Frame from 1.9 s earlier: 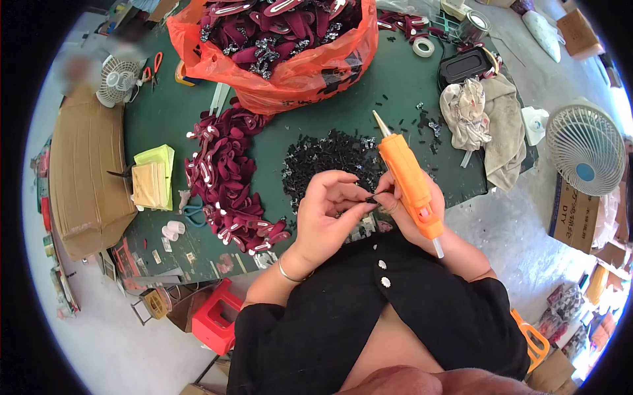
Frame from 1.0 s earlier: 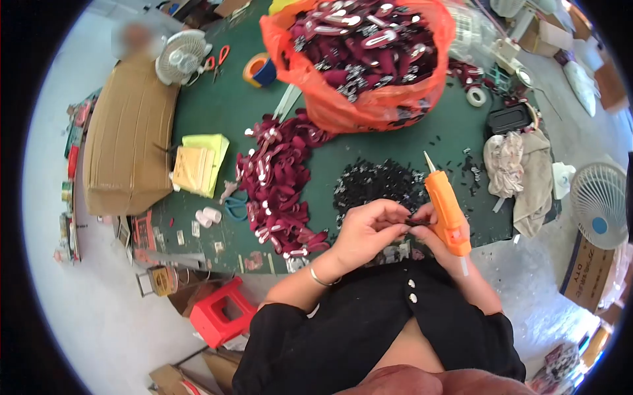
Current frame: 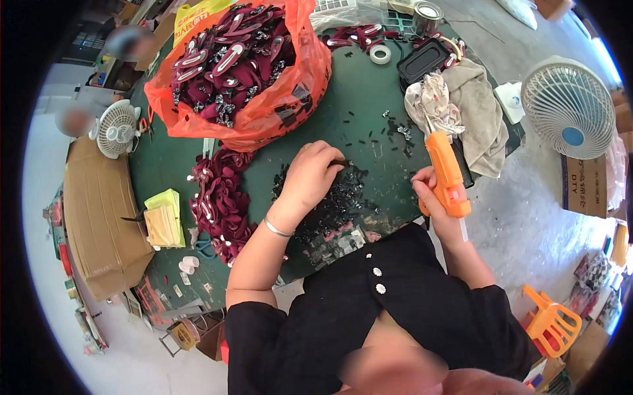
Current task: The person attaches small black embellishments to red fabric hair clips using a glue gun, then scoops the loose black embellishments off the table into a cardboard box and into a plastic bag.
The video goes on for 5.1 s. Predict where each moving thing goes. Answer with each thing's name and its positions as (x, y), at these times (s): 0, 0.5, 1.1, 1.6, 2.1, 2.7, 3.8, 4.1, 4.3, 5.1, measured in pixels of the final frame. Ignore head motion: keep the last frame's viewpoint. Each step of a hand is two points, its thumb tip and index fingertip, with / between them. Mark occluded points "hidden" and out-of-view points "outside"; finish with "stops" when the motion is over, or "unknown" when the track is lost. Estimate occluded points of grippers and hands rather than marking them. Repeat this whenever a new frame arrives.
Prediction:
orange glue gun: (446, 172) (376, 175) (362, 182) (352, 192) (363, 185) (373, 218) (375, 217) (383, 194) (365, 187) (416, 178)
small black embellishment: (343, 164) (342, 202) (326, 213) (300, 208) (328, 209) hidden (310, 201) (321, 203) (336, 210) (389, 202)
left hand: (338, 166)/(340, 155) (338, 212)/(340, 208) (319, 218)/(320, 213) (299, 211)/(307, 212) (317, 215)/(321, 208) unknown
right hand: (417, 187)/(430, 184) (356, 202)/(361, 192) (338, 211)/(345, 197) (340, 210)/(345, 199) (346, 212)/(353, 200) (362, 244)/(371, 225) (364, 241)/(375, 225) (364, 220)/(364, 205) (349, 221)/(354, 206) (393, 216)/(404, 193)

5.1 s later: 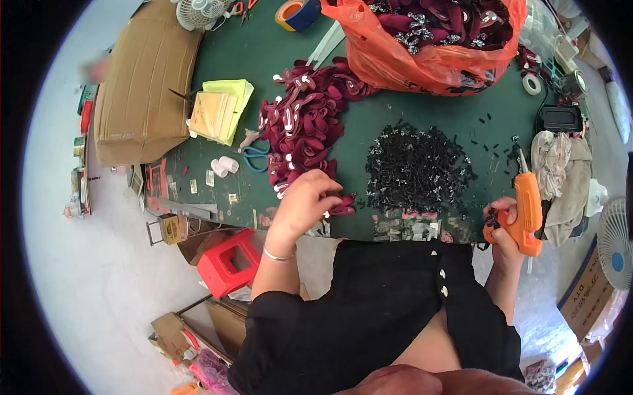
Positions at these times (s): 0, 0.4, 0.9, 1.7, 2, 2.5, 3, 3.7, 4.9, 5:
orange glue gun: (527, 211) (506, 208) (492, 206) (498, 203) (491, 194) (479, 201) (497, 198) (489, 204) (478, 209) (477, 210)
small black embellishment: (494, 216) (467, 218) (465, 197) (453, 187) (452, 182) (453, 178) (463, 183) (458, 188) (447, 195) (449, 198)
dark red fabric hair clip: (343, 200) (346, 175) (446, 186) (455, 194) (452, 193) (452, 192) (461, 192) (456, 197) (451, 199) (453, 201)
left hand: (337, 201)/(337, 189) (344, 183)/(340, 179) (438, 198)/(439, 184) (442, 203)/(443, 186) (439, 193)/(444, 175) (453, 190)/(449, 179) (334, 137)/(342, 150) (312, 161)/(332, 164) (444, 202)/(434, 163) (445, 202)/(437, 171)
right hand: (493, 232)/(508, 216) (465, 235)/(486, 219) (448, 213)/(476, 183) (456, 209)/(482, 185) (453, 210)/(469, 194) (451, 207)/(467, 202) (463, 207)/(478, 196) (456, 210)/(470, 197) (447, 213)/(461, 198) (446, 214)/(462, 199)

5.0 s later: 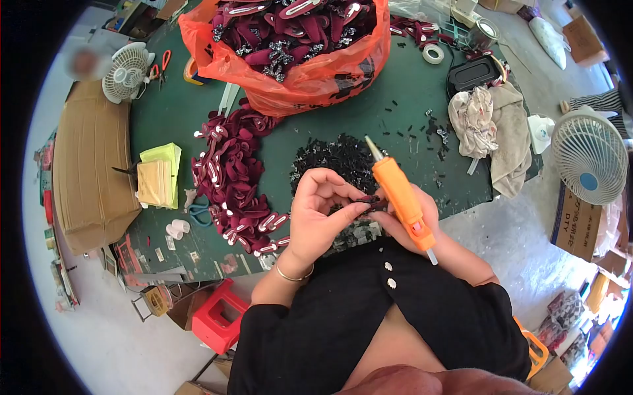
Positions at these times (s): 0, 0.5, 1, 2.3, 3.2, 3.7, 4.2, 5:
orange glue gun: (402, 200) (422, 170) (383, 199) (410, 161) (487, 173) (479, 175) (424, 164) (414, 207)
small black embellishment: (366, 200) (361, 187) hidden (373, 194) hidden hidden hidden hidden
small black embellishment: hidden hidden hidden hidden hidden (385, 164) (388, 173) (348, 169)
left hand: (362, 206)/(342, 180) (353, 193)/(331, 182) (355, 194)/(334, 178) (371, 204)/(355, 177) (391, 164)/(398, 143) (379, 167)/(382, 157) (387, 179)/(387, 169) (341, 176)/(342, 167)
right hand: (372, 215)/(382, 196) (382, 188)/(397, 179) (377, 204)/(381, 185) (383, 191)/(396, 180) (458, 177)/(467, 177) (453, 180)/(462, 180) (400, 178)/(408, 168) (401, 230)/(406, 206)

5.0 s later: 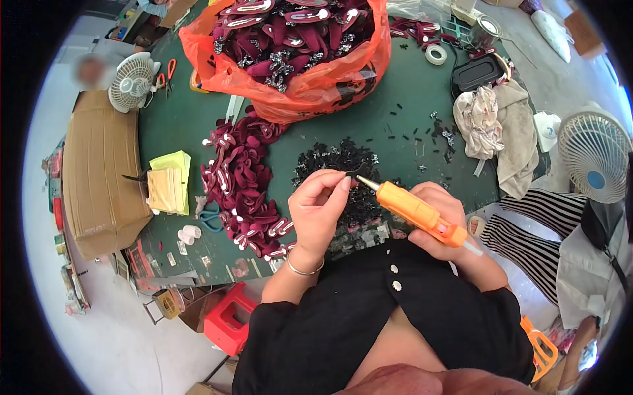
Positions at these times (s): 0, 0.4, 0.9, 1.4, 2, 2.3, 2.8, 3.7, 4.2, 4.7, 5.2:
orange glue gun: (418, 212) (417, 212) (421, 212) (423, 208) (423, 178) (438, 174) (424, 178) (412, 191) (423, 183) (415, 200) (419, 186)
small black embellishment: (353, 176) (354, 178) (357, 178) (357, 177) (388, 197) (405, 201) (392, 212) (389, 189) (379, 189) (377, 197) (380, 190)
dark red fabric hair clip: (284, 228) (284, 228) (284, 228) (284, 228) (284, 228) (295, 224) (313, 216) (390, 189) (382, 194) stops
left hand: (347, 183)/(347, 174) (350, 185)/(349, 178) (351, 186)/(351, 177) (350, 186)/(350, 177) (376, 195)/(383, 196) (334, 216)/(336, 209) (311, 218)/(312, 213) (382, 207)/(382, 189) (377, 204)/(372, 186) (381, 207)/(374, 201) (213, 284)/(227, 270)
right hand: (405, 235)/(411, 211) (402, 236)/(412, 217) (404, 233)/(417, 218) (406, 231)/(419, 215) (398, 209)/(410, 198) (410, 209)/(425, 192) (399, 223)/(407, 201) (390, 201)/(404, 174) (393, 210)/(406, 191) (385, 213)/(390, 199) (390, 209)/(405, 198)

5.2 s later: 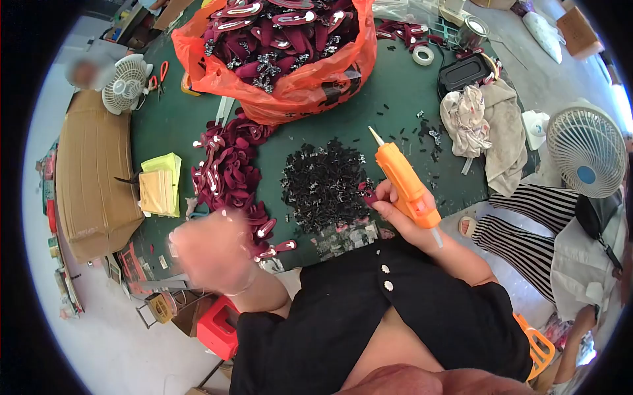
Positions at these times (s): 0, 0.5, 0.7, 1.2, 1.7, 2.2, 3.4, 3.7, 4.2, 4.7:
orange glue gun: (405, 184) (402, 195) (397, 182) (396, 179) (397, 170) (466, 159) (418, 170) (411, 189) (405, 214) (406, 214)
small black embellishment: (366, 189) (356, 198) (359, 206) (364, 199) (362, 195) hidden hidden hidden hidden hidden
dark red fabric hair clip: (369, 196) (361, 201) (366, 203) (369, 198) (367, 192) (243, 11) (249, 17) stops
small black embellishment: hidden hidden hidden hidden hidden hidden (377, 192) (355, 192) (340, 184) (340, 183)
left hand: (200, 279)/(214, 265) (364, 213)/(345, 178) (365, 214)/(351, 183) (362, 208)/(345, 182) (360, 206)/(348, 183) (234, 30)/(237, 17) (375, 202)/(371, 186) (348, 196)/(354, 195) (336, 192)/(339, 186) (336, 191)/(339, 187)
right hand: (376, 207)/(392, 196) (371, 212)/(383, 199) (367, 210)/(378, 194) (365, 207)/(374, 182) (370, 199)/(380, 180) (444, 159)/(452, 156) (392, 196)/(401, 179) (391, 207)/(395, 189) (390, 240)/(400, 222) (392, 240)/(403, 221)

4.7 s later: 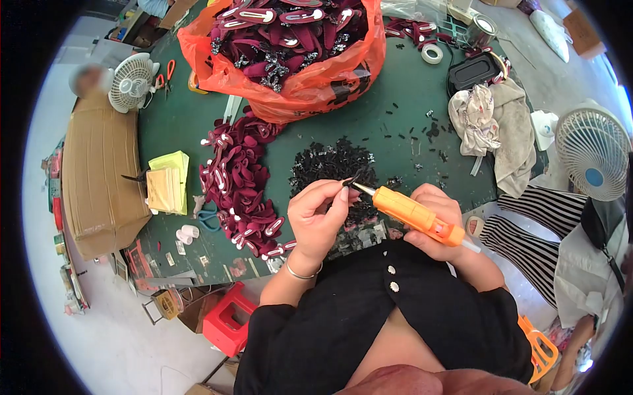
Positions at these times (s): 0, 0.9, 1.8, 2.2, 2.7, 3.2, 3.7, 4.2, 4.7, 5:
orange glue gun: (415, 214) (430, 191) (415, 176) (438, 177) (406, 201) (404, 196) (412, 189) (398, 196) (409, 177) (416, 174)
small black embellishment: (349, 183) (362, 189) (386, 206) (398, 201) (384, 199) (382, 197) (371, 194) (359, 191) (371, 183) (375, 185)
dark red fabric hair clip: (273, 227) (273, 227) (288, 219) (366, 207) (378, 199) (380, 199) (375, 201) (365, 200) (376, 190) (379, 193)
left hand: (345, 191)/(348, 186) (352, 197)/(360, 192) (285, 217)/(284, 213) (365, 214)/(358, 179) (372, 215)/(371, 197) (373, 216)/(371, 197) (365, 206)/(362, 185) (355, 193)/(356, 188) (326, 208)/(301, 151) (221, 244)/(238, 250)
right hand: (400, 241)/(412, 222) (411, 216)/(408, 207) (394, 223)/(404, 198) (399, 222)/(419, 195) (379, 214)/(391, 185) (378, 213)/(393, 183) (382, 210)/(393, 196) (373, 209)/(382, 196) (384, 201)/(392, 189) (385, 204)/(401, 195)

